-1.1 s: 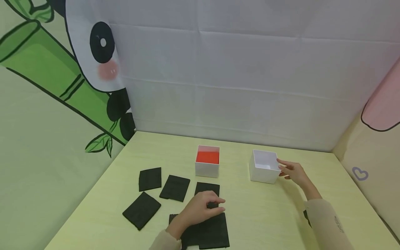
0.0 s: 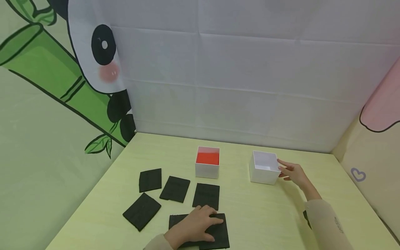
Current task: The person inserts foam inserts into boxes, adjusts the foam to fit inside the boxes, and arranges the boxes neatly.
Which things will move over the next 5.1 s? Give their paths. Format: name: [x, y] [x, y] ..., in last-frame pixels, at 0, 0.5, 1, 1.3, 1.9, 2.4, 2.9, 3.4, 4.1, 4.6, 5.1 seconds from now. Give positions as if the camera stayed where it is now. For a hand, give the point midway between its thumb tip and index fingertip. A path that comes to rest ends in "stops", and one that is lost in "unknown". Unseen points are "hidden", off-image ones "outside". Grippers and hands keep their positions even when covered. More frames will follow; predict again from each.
black foam square: [213, 231] [213, 232] [214, 232] [214, 232] [223, 232] [227, 224] [233, 210] [234, 199] [240, 191] [244, 180] [245, 174]
left hand: [214, 230] [213, 231] [213, 233] [213, 232] [214, 227] [218, 218] [223, 203] [223, 188] [227, 179] [229, 170] [229, 166]

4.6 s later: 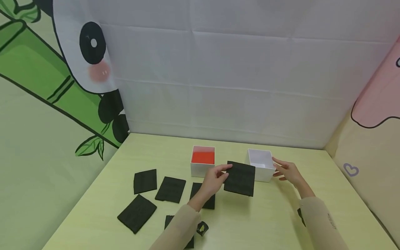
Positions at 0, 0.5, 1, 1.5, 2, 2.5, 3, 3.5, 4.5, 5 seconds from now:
black foam square: [240, 178] [240, 173] [244, 165] [250, 160] [254, 156] [257, 156] [260, 158] stops
left hand: [224, 169] [225, 165] [229, 159] [236, 154] [240, 150] [243, 151] [245, 153] [245, 152] [250, 155] [253, 160]

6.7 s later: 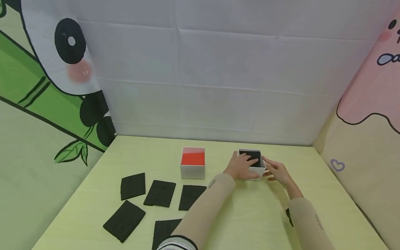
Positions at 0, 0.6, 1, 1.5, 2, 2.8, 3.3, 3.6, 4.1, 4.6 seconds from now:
left hand: [253, 167] [251, 169] [252, 165] [254, 167] [253, 169] [252, 163] [246, 164] [242, 166] [238, 176] [225, 185]

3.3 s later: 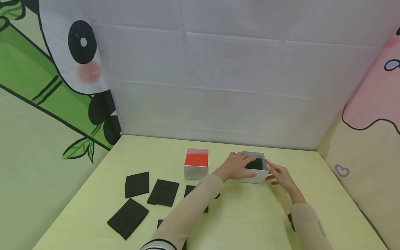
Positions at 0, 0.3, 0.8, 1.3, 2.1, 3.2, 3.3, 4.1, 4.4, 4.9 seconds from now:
black foam square: [160, 224] [160, 224] [160, 224] [160, 224] [160, 224] [160, 224] [160, 224] [169, 240] [170, 239] [174, 237]
left hand: [250, 166] [246, 168] [241, 177] [228, 186] [198, 196] [175, 229] [173, 231] [168, 238] [169, 237] [170, 232]

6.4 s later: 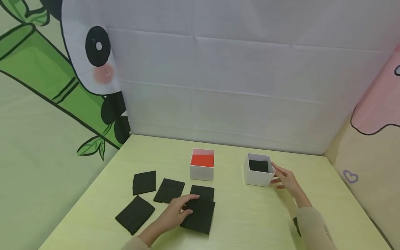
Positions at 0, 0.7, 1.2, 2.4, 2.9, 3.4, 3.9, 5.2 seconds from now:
black foam square: [198, 216] [211, 202] [220, 191] [239, 171] [245, 163] [249, 158] [255, 158] [260, 162]
left hand: [191, 204] [203, 195] [209, 186] [226, 167] [233, 161] [236, 159] [241, 157] [248, 162]

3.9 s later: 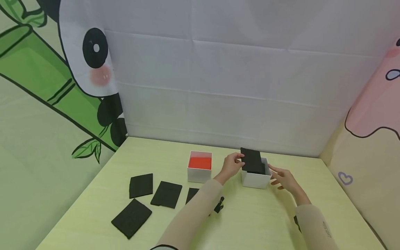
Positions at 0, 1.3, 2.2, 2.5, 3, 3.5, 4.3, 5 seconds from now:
black foam square: [252, 160] [258, 164] stops
left hand: [239, 159] [245, 164] [255, 173] [255, 172] [255, 169] [256, 173] [256, 169] [252, 179]

